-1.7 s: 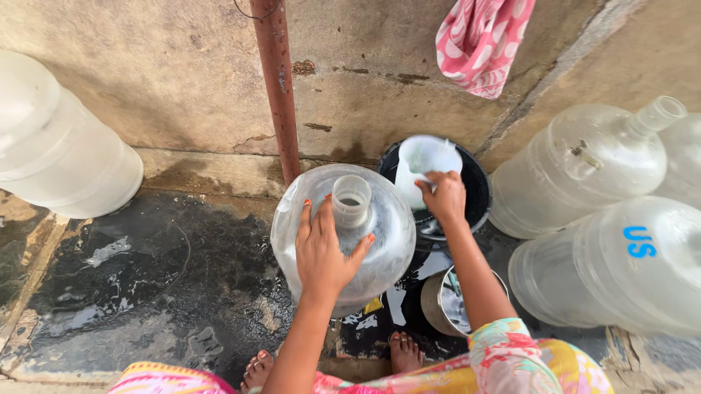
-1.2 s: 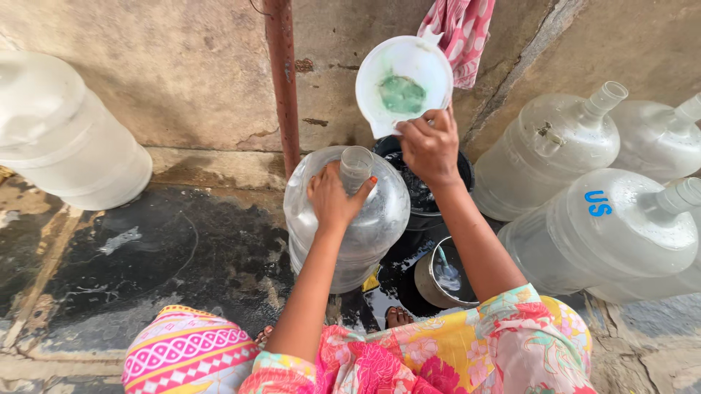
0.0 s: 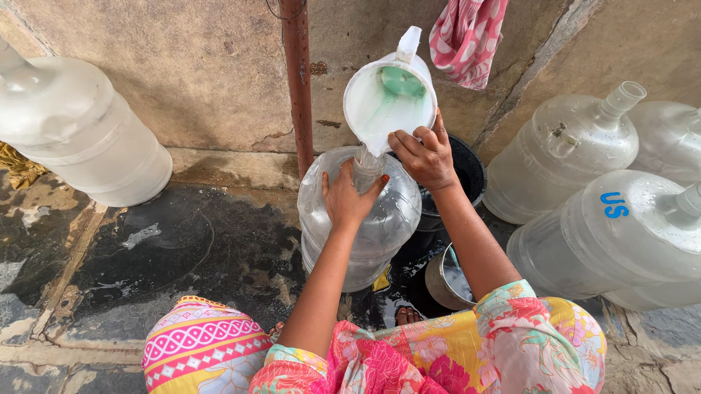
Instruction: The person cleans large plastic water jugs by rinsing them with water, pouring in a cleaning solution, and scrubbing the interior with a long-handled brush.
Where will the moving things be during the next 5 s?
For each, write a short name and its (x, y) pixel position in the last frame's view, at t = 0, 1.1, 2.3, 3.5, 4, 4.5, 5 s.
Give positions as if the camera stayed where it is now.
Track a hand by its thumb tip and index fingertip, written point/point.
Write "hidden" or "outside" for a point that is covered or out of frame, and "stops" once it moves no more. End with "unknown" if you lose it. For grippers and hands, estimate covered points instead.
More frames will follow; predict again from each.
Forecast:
large clear plastic water jug: (357, 217) (357, 217) (367, 167) (300, 203) (313, 167) (288, 134) (298, 207)
white plastic mug: (390, 101) (401, 105) hidden (437, 185) stops
left hand: (389, 178)/(356, 160) (371, 203)/(344, 170) (276, 247)/(293, 238) (212, 161)/(189, 162) (230, 180)/(192, 139) (166, 172)/(150, 131) (221, 175)/(194, 174)
right hand: (396, 139)/(392, 136) (416, 152)/(406, 143) (391, 56)/(423, 27) (443, 191)/(428, 215) (444, 198)/(426, 200) (439, 186)/(422, 185) (414, 225)/(409, 229)

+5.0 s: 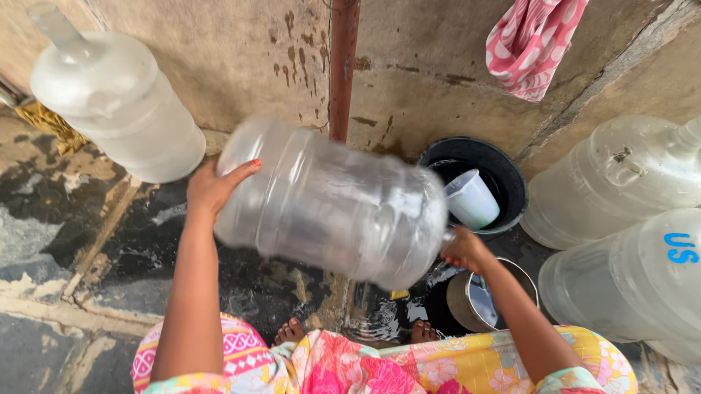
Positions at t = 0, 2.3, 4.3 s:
large clear plastic water jug: (332, 206) outside outside
left hand: (260, 170)/(235, 165) outside outside

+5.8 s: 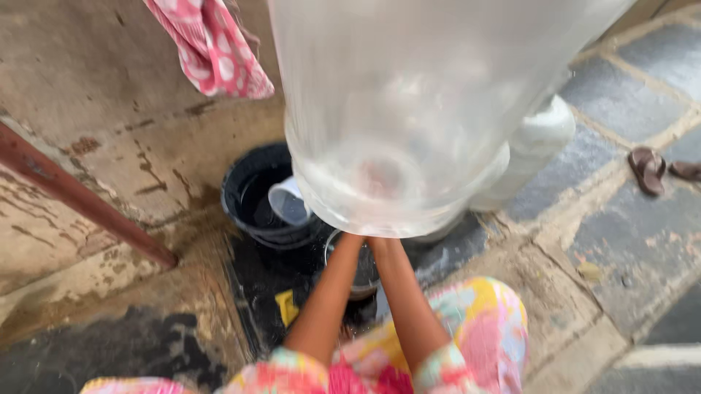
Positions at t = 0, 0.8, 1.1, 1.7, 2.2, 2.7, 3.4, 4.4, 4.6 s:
large clear plastic water jug: (411, 104) (390, 111) (345, 116) (131, 238) (187, 273) (195, 257) stops
white plastic mug: (289, 201) (289, 201) (289, 201) (289, 201) (289, 201) (306, 178) (202, 131) (12, 148) (11, 148)
left hand: (393, 187)/(361, 171) (374, 203)/(355, 193) (368, 202)/(352, 193) (323, 175)/(319, 161) (126, 263)/(145, 218) (133, 243)/(175, 211) (168, 219)/(95, 197) (181, 211)/(145, 209) (185, 214)/(148, 207)

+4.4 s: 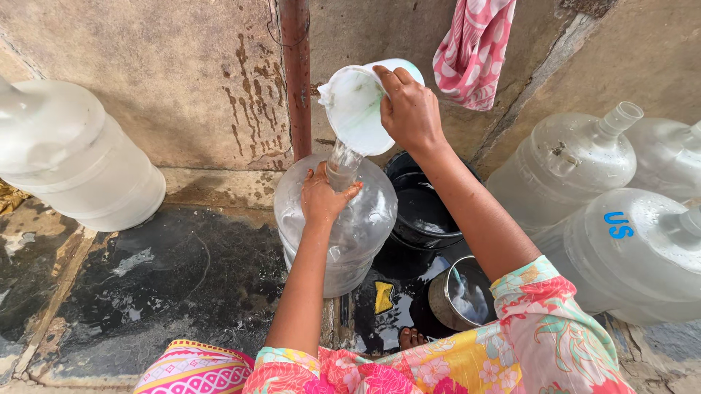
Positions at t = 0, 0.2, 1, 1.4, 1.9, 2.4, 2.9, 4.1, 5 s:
large clear plastic water jug: (335, 224) (335, 224) (336, 220) (340, 213) (332, 163) (367, 184) (359, 131) (326, 201) (327, 217)
white plastic mug: (367, 106) (367, 106) (437, 188) stops
left hand: (362, 186)/(335, 169) (361, 189)/(333, 168) (270, 250)/(277, 242) (262, 286)/(291, 274) (300, 256)/(264, 238) (256, 251)/(264, 238) (205, 167)/(219, 131) (257, 200)/(228, 189) (253, 196)/(222, 203)
right hand: (388, 98)/(378, 66) (384, 104)/(372, 72) (365, 200)/(368, 149) (360, 153)/(370, 135) (332, 89)/(351, 40) (482, 95)/(501, 89) (510, 186)/(494, 180) (449, 218)/(433, 234) (451, 209)/(440, 229)

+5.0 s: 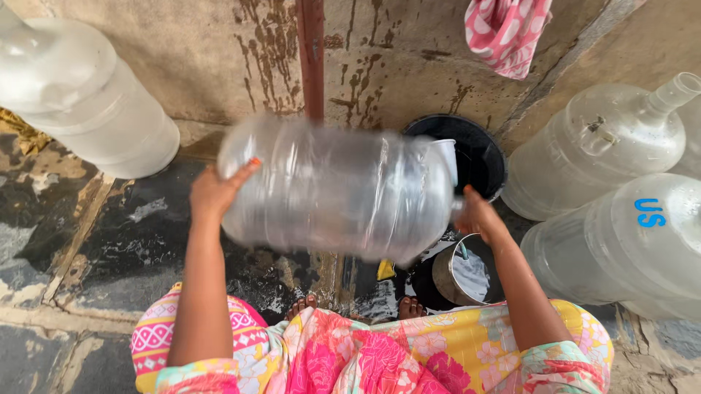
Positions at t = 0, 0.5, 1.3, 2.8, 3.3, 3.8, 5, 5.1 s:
large clear plastic water jug: (336, 192) (344, 115) (327, 113) (345, 168) (563, 172) (646, 157) (619, 186) (600, 166)
left hand: (256, 168)/(227, 173) (208, 191)/(199, 139) (177, 181)/(167, 133) (300, 151)/(265, 129) unknown
right hand: (470, 189)/(456, 210) (540, 160)/(520, 157) (509, 157)/(496, 155) (453, 229)/(437, 225) (452, 239)/(440, 225) (506, 205)/(498, 188) (514, 239)/(512, 225) (507, 241)/(506, 226)

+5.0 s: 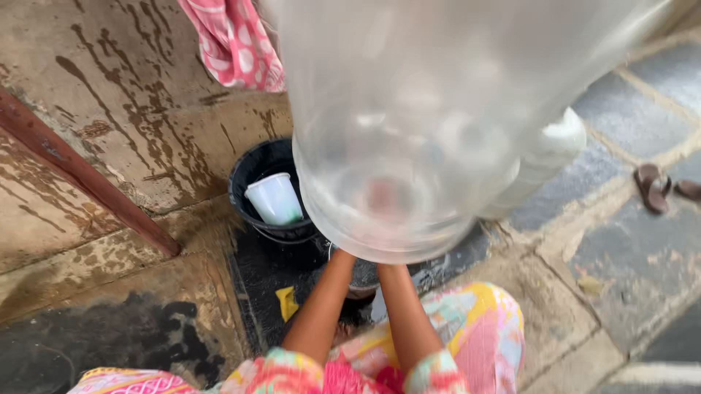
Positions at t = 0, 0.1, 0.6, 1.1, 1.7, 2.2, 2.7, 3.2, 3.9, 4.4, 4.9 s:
large clear plastic water jug: (422, 120) (401, 113) (369, 101) (357, 90) (317, 93) (5, 157) (278, 75) outside (225, 98) (183, 101) (116, 155)
left hand: (396, 219)/(363, 180) (393, 217)/(361, 181) (373, 206)/(345, 181) (366, 197)/(345, 177) (321, 188)/(311, 174) (31, 254)/(72, 180) outside/(33, 158) outside/(51, 195) outside/(48, 210) outside/(45, 172) outside/(40, 201)
right hand: (378, 203)/(374, 192) (373, 207)/(370, 195) (361, 198)/(360, 187) (368, 202)/(358, 203) (337, 165)/(329, 165) (289, 140)/(285, 134) (249, 216)/(249, 181) (249, 224)/(233, 179) (238, 214)/(229, 171) (236, 189)/(240, 155) (246, 235)/(234, 204)

